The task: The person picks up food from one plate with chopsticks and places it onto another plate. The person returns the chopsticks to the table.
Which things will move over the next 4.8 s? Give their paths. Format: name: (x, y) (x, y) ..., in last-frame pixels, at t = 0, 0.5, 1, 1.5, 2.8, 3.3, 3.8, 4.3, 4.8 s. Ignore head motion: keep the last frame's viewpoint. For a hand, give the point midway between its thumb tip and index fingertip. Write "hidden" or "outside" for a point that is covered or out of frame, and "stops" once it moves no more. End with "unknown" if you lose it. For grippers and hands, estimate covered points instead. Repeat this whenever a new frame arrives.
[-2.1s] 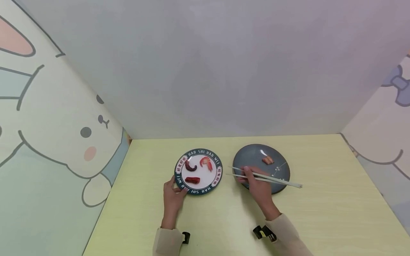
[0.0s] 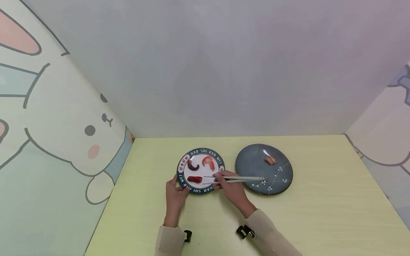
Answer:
pair of pale chopsticks: (233, 179) (228, 178) (224, 176) (224, 175) (228, 178) (231, 178) (235, 178) (240, 178) (244, 178)
dark red meat strip: (195, 179) (195, 179) (195, 179) (196, 179) (200, 176) (202, 176) (205, 174) (208, 173) (212, 171)
right hand: (215, 178) (211, 177) (207, 178) (206, 178) (209, 178) (212, 177) (216, 177) (220, 175) (224, 175)

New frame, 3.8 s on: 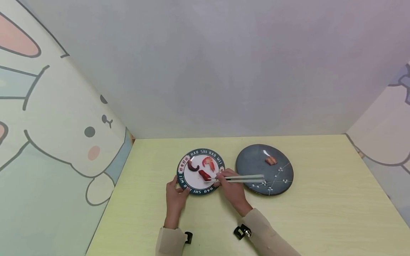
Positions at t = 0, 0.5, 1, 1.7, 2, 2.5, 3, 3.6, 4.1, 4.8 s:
pair of pale chopsticks: (235, 179) (240, 179) (245, 179) (255, 178) (261, 177) (272, 178) (281, 177) (292, 180) (305, 188) (320, 197)
dark red meat strip: (205, 175) (208, 174) (212, 171) (220, 167) (224, 165) (234, 162) (242, 160) (252, 160) (264, 165) (275, 170)
right hand: (216, 177) (221, 176) (224, 175) (235, 172) (240, 171) (252, 169) (261, 167) (272, 168) (285, 173) (298, 180)

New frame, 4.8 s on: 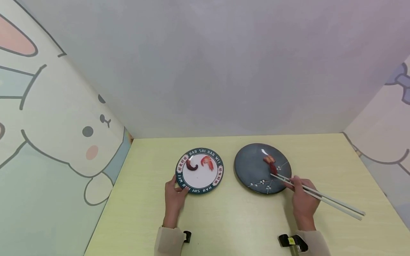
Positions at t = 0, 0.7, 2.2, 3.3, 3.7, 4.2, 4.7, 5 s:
pair of pale chopsticks: (318, 195) (319, 195) (322, 195) (318, 192) (314, 189) (304, 185) (284, 181) (275, 179)
right hand: (296, 178) (297, 179) (299, 180) (295, 177) (291, 174) (282, 172) (263, 172) (255, 170)

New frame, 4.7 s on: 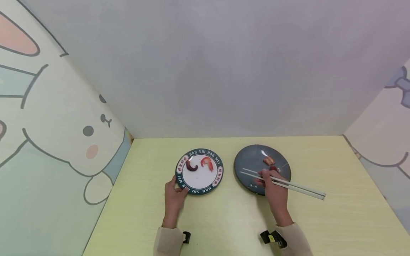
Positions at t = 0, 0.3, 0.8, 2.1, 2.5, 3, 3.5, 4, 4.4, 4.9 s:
pair of pale chopsticks: (283, 183) (274, 180) (262, 176) (241, 166) (239, 165) (236, 164) (232, 163) (228, 163) stops
right hand: (263, 173) (255, 171) (243, 169) (225, 162) (223, 160) (222, 160) (219, 159) (217, 160) stops

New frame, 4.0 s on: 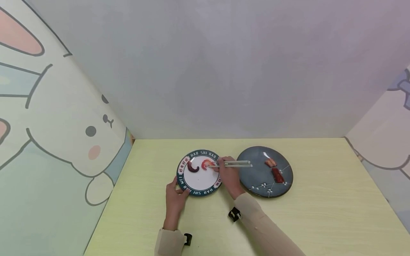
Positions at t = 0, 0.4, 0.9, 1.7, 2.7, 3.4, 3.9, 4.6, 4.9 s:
pair of pale chopsticks: (230, 164) (228, 165) (229, 164) (235, 165) (239, 167) (244, 168) (248, 168) (257, 169) (264, 171)
pink-orange shrimp: (208, 164) (207, 165) (207, 165) (208, 165) (211, 166) (212, 165) (215, 164) (223, 161) (228, 161)
right hand: (219, 161) (216, 162) (216, 161) (222, 161) (226, 163) (229, 162) (233, 162) (242, 161) (248, 163)

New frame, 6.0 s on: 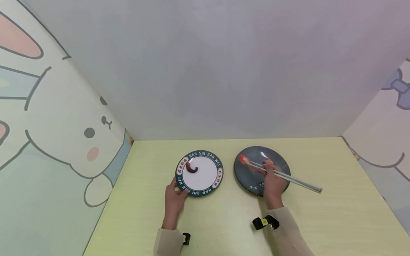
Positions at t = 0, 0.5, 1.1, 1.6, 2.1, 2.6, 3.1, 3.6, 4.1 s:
pair of pale chopsticks: (284, 176) (293, 181) (299, 190) (299, 193) (299, 191) (298, 192) (298, 192) (302, 194) (306, 195)
pink-orange shrimp: (246, 161) (253, 165) (258, 173) stops
right hand: (267, 165) (276, 169) (283, 177) (282, 179) (282, 179) (281, 179) (281, 179) (284, 180) (286, 179)

